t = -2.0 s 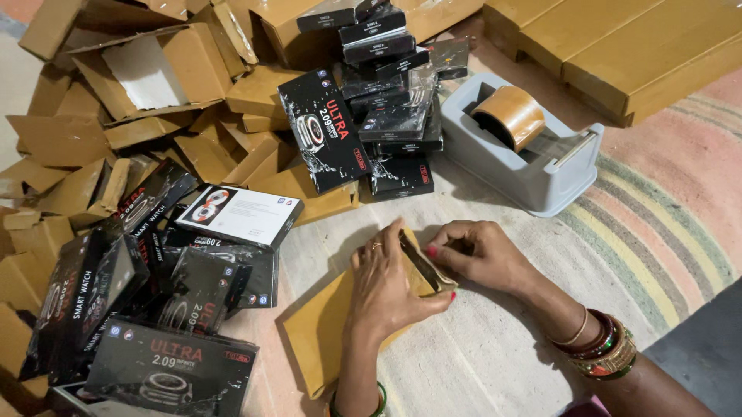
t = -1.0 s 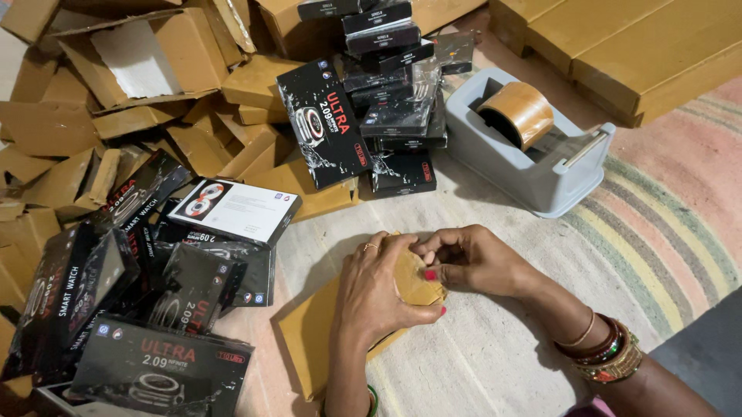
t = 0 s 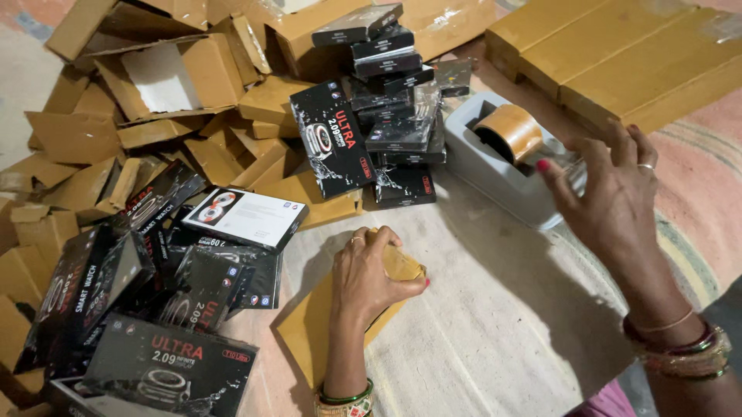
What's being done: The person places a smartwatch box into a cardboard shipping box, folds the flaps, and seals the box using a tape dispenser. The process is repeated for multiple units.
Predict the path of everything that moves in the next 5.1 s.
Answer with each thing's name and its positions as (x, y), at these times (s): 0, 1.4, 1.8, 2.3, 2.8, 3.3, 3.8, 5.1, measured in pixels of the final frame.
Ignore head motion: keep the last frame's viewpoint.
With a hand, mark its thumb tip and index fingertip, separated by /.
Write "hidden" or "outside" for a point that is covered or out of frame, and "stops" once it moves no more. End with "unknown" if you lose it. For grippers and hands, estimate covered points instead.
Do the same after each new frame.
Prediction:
strip of packing tape: hidden (596, 218) (407, 247) (398, 262) (405, 258) hidden hidden hidden
left hand: (423, 281)/(394, 244) (424, 281)/(396, 242) (420, 292)/(385, 236) (415, 287)/(390, 246) (415, 290)/(388, 239) (399, 288)/(389, 240) (403, 290)/(390, 233) (252, 364)/(255, 337)
right hand: (547, 170)/(576, 147) (602, 207)/(607, 204) (428, 251)/(422, 246) (395, 256)/(400, 248) (404, 241)/(437, 227) (397, 282)/(390, 256) (401, 259)/(398, 245) (391, 259)/(389, 215)

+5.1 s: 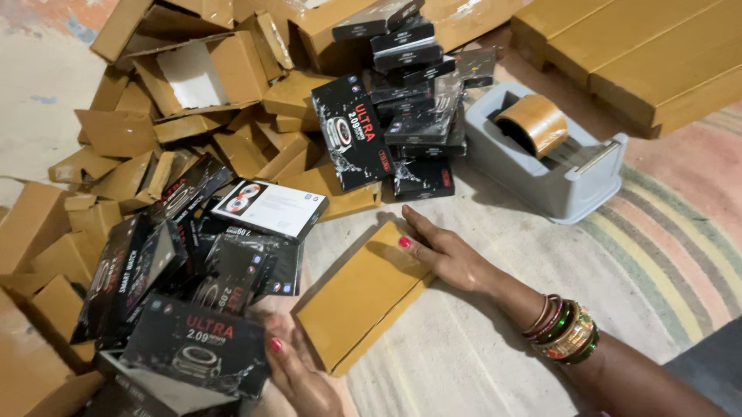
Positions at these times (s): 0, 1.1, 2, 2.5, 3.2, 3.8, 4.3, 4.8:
flat brown cardboard shipping box: (365, 297) (421, 276) (429, 307) (442, 296) (421, 295) (434, 253) (420, 262) (515, 152)
left hand: (272, 341)/(277, 317) (303, 324)/(302, 296) (325, 309)/(337, 271) (332, 306)/(344, 270) (362, 317)/(338, 297) (406, 293)/(367, 269) (391, 300)/(358, 276) (369, 313)/(341, 284)
right hand: (405, 246)/(405, 203) (494, 188)/(469, 186) (449, 218)/(437, 221) (361, 356)/(347, 305) (466, 262)/(482, 202) (427, 281)/(417, 242) (463, 225)/(479, 182) (549, 185)/(607, 111)

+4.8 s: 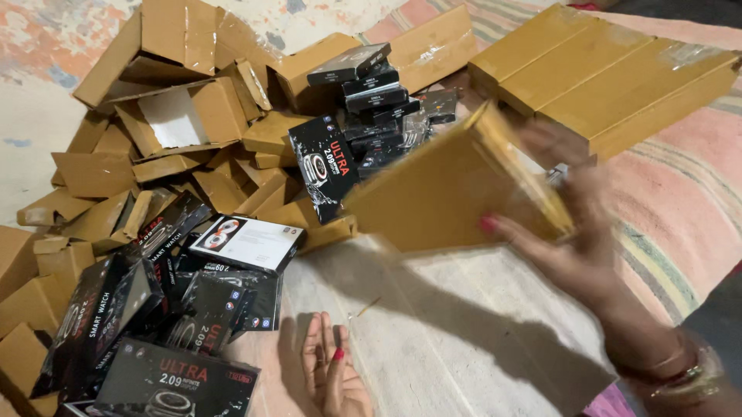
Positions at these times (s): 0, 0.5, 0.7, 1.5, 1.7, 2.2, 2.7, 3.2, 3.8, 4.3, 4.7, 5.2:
flat brown cardboard shipping box: (458, 191) (554, 37) (543, 38) (537, 60) stops
black smartwatch box lid: (390, 209) (390, 209) (390, 209) (393, 208) (381, 234) (359, 310) (351, 317) (351, 317) (387, 245) (414, 220) (435, 214) (435, 214)
white smartwatch box tray: hidden hidden hidden hidden hidden hidden (349, 344) (351, 345) (354, 327) (357, 294) (292, 283) (284, 292)
smartwatch body: hidden hidden hidden hidden hidden hidden hidden hidden (405, 326) (387, 328) (371, 330) (362, 351)
black watch strap: hidden hidden hidden hidden hidden hidden hidden hidden (332, 332) (359, 297) (380, 267) (380, 267)
white paper leaflet: hidden hidden hidden hidden hidden hidden hidden hidden (346, 298) (351, 287) (357, 276) hidden
left hand: (340, 351)/(311, 323) (344, 344)/(332, 323) (346, 339)/(335, 320) (344, 338)/(339, 324) (334, 339)/(329, 318) (319, 348)/(319, 328) (328, 347)/(305, 321) (332, 351)/(327, 331) (303, 331)/(327, 292) (364, 267)/(302, 251) (253, 274)/(285, 231) (226, 287)/(268, 235)
right hand: (491, 219)/(528, 156) (505, 76)/(495, 35) (479, 85)/(492, 48) (384, 220)/(371, 195) (403, 269)/(385, 236) (398, 354)/(360, 279) (401, 342)/(365, 310) (398, 338)/(364, 302) (437, 270)/(408, 246) (430, 257)/(433, 223) (429, 273)/(423, 260) (367, 365)/(356, 346)

